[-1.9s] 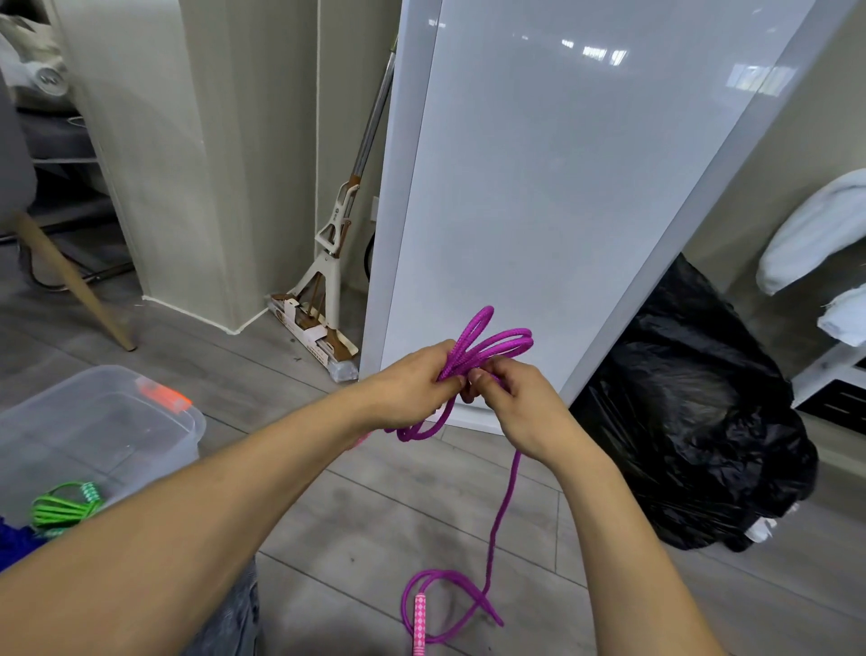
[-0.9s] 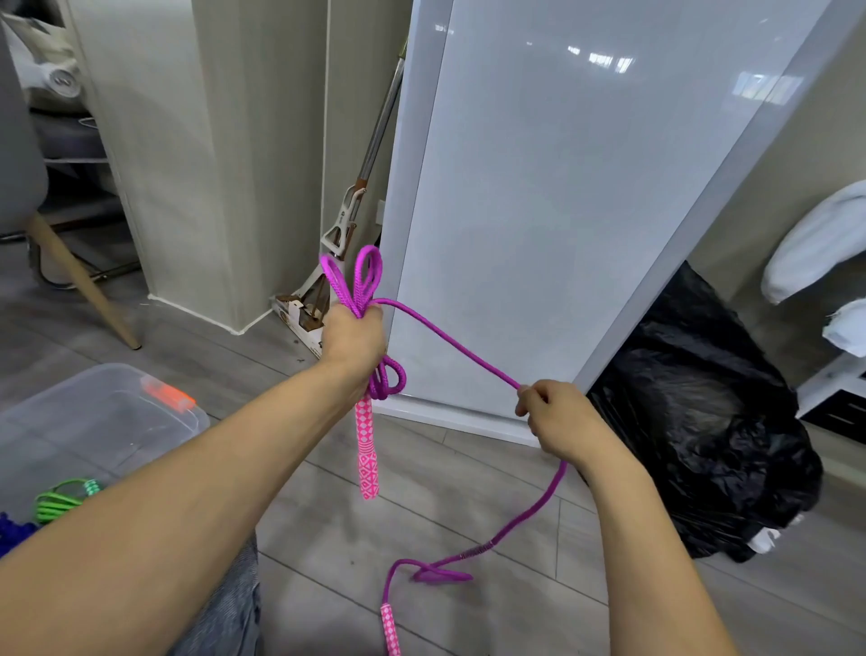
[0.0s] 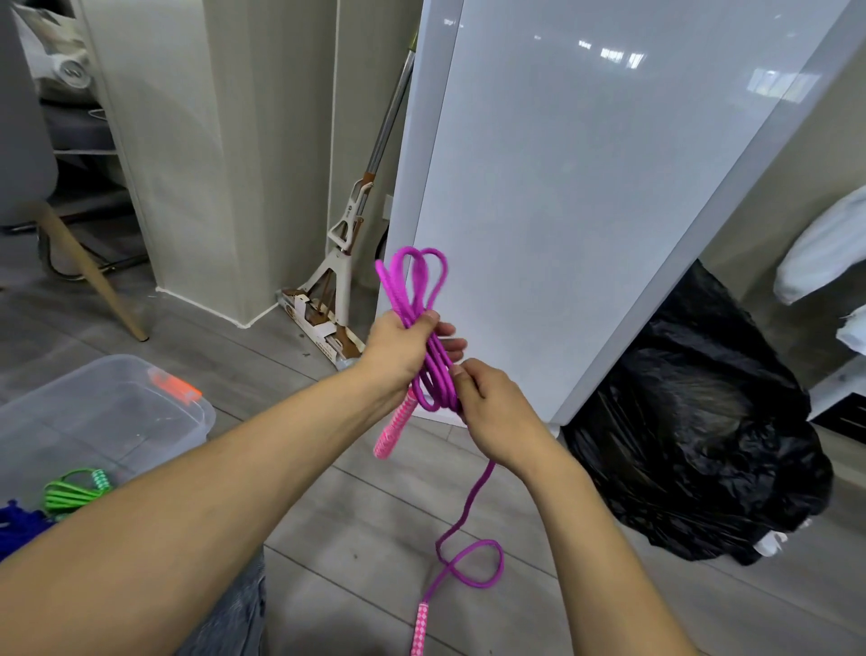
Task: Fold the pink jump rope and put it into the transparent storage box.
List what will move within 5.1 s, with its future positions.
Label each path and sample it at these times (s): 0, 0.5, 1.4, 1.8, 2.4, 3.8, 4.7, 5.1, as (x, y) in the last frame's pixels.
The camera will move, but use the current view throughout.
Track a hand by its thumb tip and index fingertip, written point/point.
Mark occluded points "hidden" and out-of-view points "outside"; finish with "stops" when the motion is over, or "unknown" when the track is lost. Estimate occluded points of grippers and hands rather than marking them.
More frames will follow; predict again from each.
pink jump rope: (426, 345) (368, 314) (458, 371) (379, 319) (454, 378) (459, 370) (415, 332) (456, 384)
left hand: (432, 316)/(445, 331) (385, 281)/(390, 293) (471, 378)/(460, 387) (385, 308)/(393, 316) (469, 351)/(476, 359) (479, 368)/(486, 372) (419, 331)/(424, 333) (433, 396)/(435, 386)
right hand: (452, 364)/(446, 393) (480, 390)/(484, 422) (480, 371)/(476, 391) (490, 383)/(487, 415) (475, 355)/(469, 384) (495, 366)/(484, 392) (506, 375)/(500, 401) (473, 365)/(468, 370)

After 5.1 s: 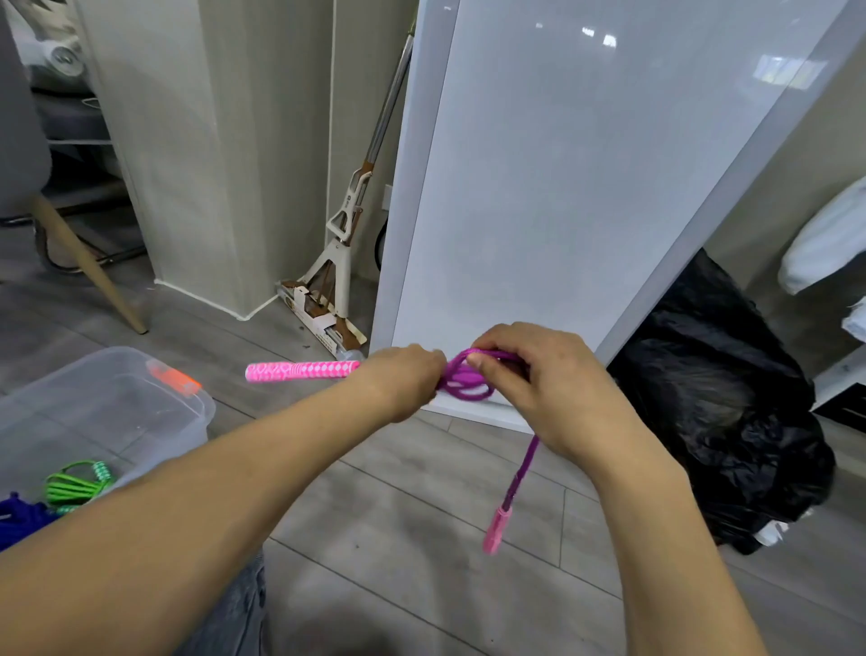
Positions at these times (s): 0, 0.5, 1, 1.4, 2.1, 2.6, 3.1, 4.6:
pink jump rope: (457, 375) (487, 355) (443, 337) (476, 416) (460, 344) (478, 422) (450, 336) (461, 327)
left hand: (434, 387)/(436, 377) (515, 377)/(513, 364) (444, 343)/(441, 325) (462, 422)/(484, 412) (455, 349)/(457, 336) (469, 421)/(481, 405) (459, 327)/(465, 333) (475, 320)/(479, 317)
right hand: (474, 355)/(469, 360) (530, 360)/(519, 362) (480, 375)/(470, 384) (504, 366)/(515, 367) (481, 385)/(460, 397) (500, 371)/(510, 378) (516, 405)/(510, 413) (575, 293)/(564, 318)

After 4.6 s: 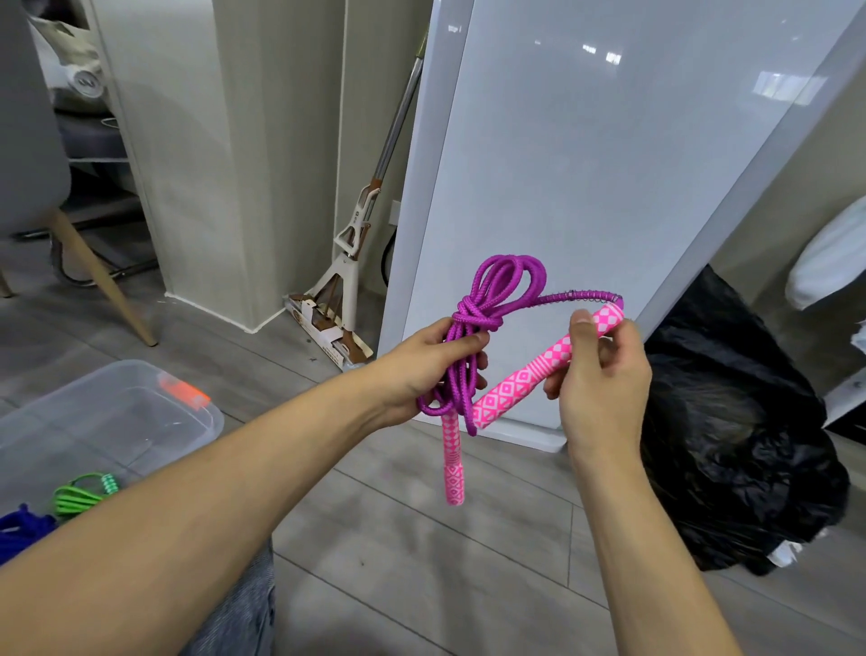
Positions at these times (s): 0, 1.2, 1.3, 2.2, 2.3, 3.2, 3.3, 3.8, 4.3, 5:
pink jump rope: (471, 345) (474, 328) (476, 328) (465, 332) (459, 331) (458, 328) (455, 326) (464, 323) (467, 326) (465, 336)
left hand: (485, 338)/(488, 335) (482, 310)/(505, 338) (484, 311)/(505, 339) (470, 318)/(478, 336) (464, 316)/(471, 335) (469, 311)/(480, 338) (469, 306)/(480, 334) (478, 314)/(487, 319) (478, 320)/(469, 330) (479, 320)/(478, 346)
right hand: (584, 312)/(573, 337) (601, 322)/(588, 340) (602, 327)/(589, 345) (556, 316)/(558, 341) (543, 317)/(549, 340) (564, 332)/(556, 345) (560, 336)/(551, 348) (584, 315)/(573, 333) (562, 308)/(565, 328) (581, 327)/(564, 343)

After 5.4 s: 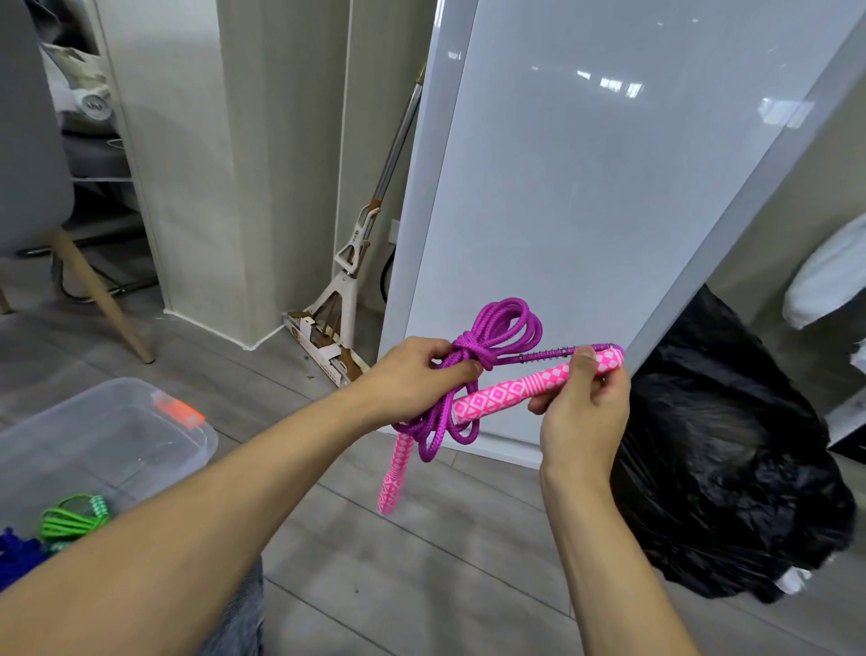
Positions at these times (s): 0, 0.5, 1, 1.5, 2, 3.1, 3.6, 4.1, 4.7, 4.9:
pink jump rope: (467, 372) (459, 364) (456, 360) (462, 369) (429, 358) (331, 367) (339, 357) (436, 384) (245, 389) (160, 404)
left hand: (481, 361)/(472, 379) (474, 357)/(462, 376) (471, 345)/(466, 368) (483, 358)/(490, 363) (444, 336)/(440, 336) (309, 317)/(301, 324) (360, 307)/(334, 314) (435, 424)/(461, 342) (243, 419)/(282, 359) (165, 430)/(194, 376)
right hand: (587, 346)/(572, 361) (565, 337)/(560, 357) (561, 365)/(548, 376) (521, 367)/(512, 386) (443, 412)/(463, 414) (426, 480)/(436, 481) (455, 457)/(465, 447) (479, 438)/(476, 415) (279, 426)/(317, 345) (194, 439)/(211, 382)

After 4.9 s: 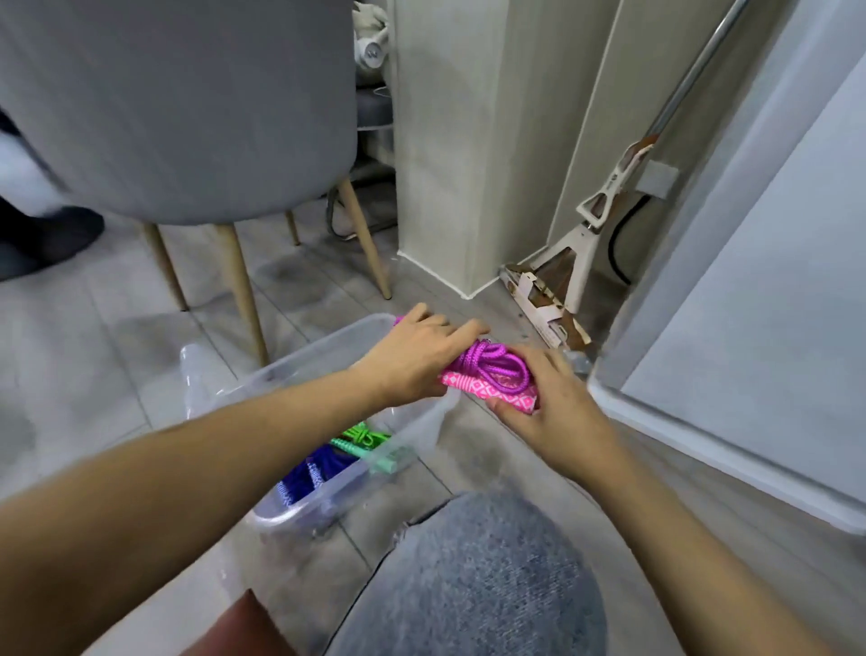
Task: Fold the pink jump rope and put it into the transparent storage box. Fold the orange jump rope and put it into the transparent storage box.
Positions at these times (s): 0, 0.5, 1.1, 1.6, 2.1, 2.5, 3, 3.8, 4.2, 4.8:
pink jump rope: (480, 369) (393, 388) (380, 416) (395, 425) stops
left hand: (447, 382)/(477, 334) (374, 386)/(383, 367) (362, 427)/(388, 404) (411, 374)/(425, 363) (591, 338)/(596, 325) outside outside outside outside outside
right hand: (485, 404)/(501, 346) (403, 405)/(405, 371) (397, 398)/(400, 394) (454, 368)/(452, 340) (628, 353)/(632, 315) outside outside outside outside outside

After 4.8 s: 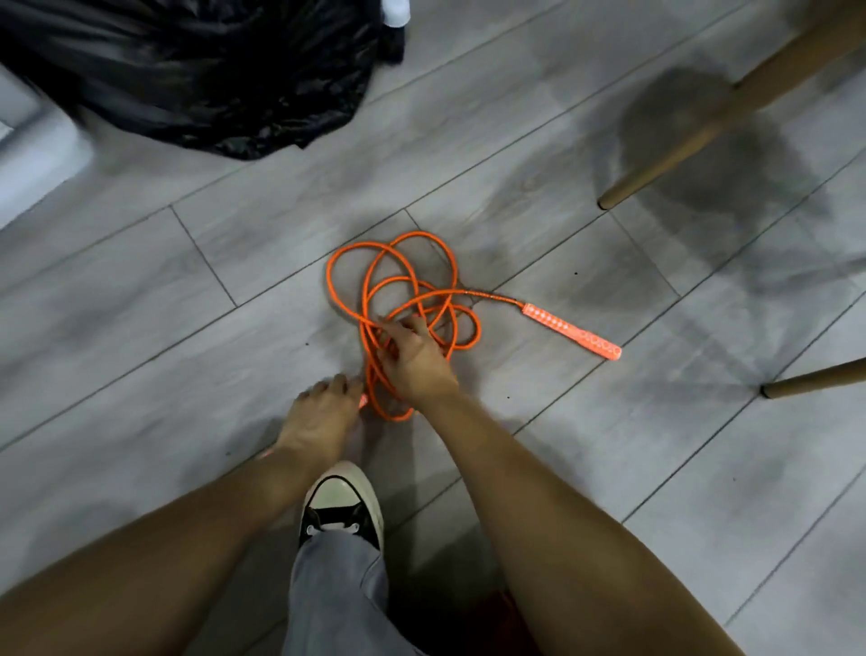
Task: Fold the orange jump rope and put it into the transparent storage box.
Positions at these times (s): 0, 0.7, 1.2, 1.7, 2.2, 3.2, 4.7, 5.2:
orange jump rope: (406, 314) (241, 355) (48, 451) outside hidden hidden hidden hidden
left hand: (352, 415)/(357, 381) (183, 434)/(146, 429) (29, 544)/outside outside unknown
right hand: (385, 355)/(379, 325) (329, 336)/(336, 330) (263, 356)/(265, 335) outside outside unknown

